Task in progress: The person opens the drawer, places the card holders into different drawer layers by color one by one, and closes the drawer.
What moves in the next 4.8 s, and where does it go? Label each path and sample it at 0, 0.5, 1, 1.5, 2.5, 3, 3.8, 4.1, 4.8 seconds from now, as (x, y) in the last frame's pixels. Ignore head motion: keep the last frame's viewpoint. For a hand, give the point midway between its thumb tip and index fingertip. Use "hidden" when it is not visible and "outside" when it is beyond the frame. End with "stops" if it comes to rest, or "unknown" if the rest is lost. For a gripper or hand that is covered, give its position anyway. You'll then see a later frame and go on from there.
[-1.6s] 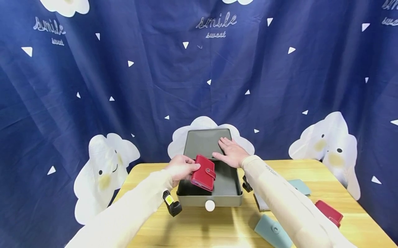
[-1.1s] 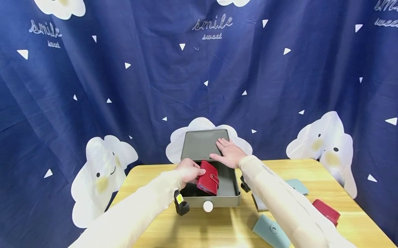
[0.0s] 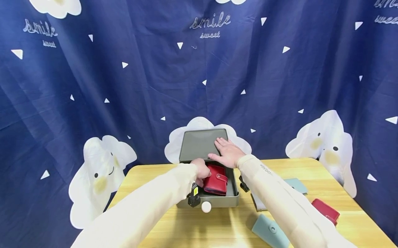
left hand: (207, 174) (209, 174) (211, 174) (210, 176) (193, 154) (191, 148) stops

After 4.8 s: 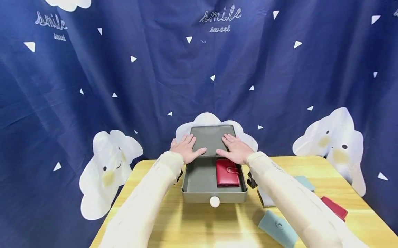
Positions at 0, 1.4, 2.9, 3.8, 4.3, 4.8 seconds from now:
red card holder: (335, 208) (335, 208) (335, 208) (324, 214) stops
right hand: (219, 144) (235, 148) (321, 188) (331, 212) stops

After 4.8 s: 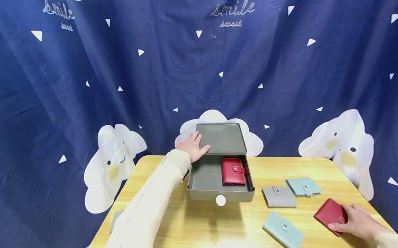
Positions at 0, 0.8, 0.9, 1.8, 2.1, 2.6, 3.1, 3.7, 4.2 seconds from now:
red card holder: (331, 216) (329, 214) (329, 214) (320, 211) (320, 210) (318, 209) (319, 211) stops
right hand: (336, 216) (331, 212) (329, 212) (325, 207) (324, 208) (321, 207) (323, 209) (325, 213) (328, 211)

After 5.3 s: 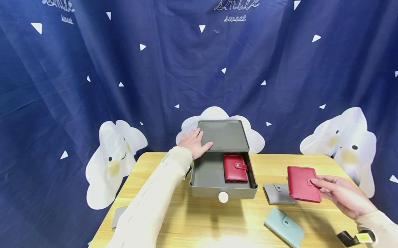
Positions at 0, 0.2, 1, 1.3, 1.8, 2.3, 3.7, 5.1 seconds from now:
red card holder: (304, 184) (300, 180) (283, 164) (271, 163) (258, 163) (247, 164) (214, 171) (212, 173)
right hand: (313, 182) (308, 178) (290, 161) (276, 159) (263, 158) (249, 158) (213, 165) (216, 169)

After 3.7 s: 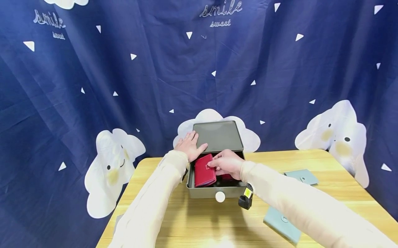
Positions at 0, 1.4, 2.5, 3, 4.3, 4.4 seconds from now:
right hand: (206, 166) (210, 169) (218, 186) (220, 214) (215, 204) (215, 203)

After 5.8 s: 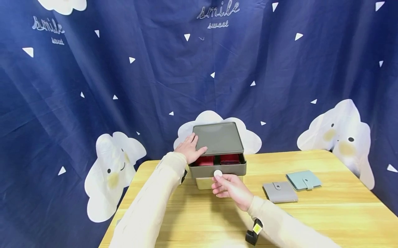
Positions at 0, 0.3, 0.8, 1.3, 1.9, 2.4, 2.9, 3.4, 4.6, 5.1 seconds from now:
dark gray drawer with white knob: (218, 167) (218, 163) (218, 159) stops
white drawer with yellow knob: hidden (212, 173) (212, 173) (212, 173) (212, 173) (217, 171) (216, 171) (215, 174) (218, 183) (218, 186)
right hand: (213, 179) (213, 173) (213, 167) (211, 174) (214, 184) (215, 178) (213, 178) (213, 180) (215, 202) (217, 210)

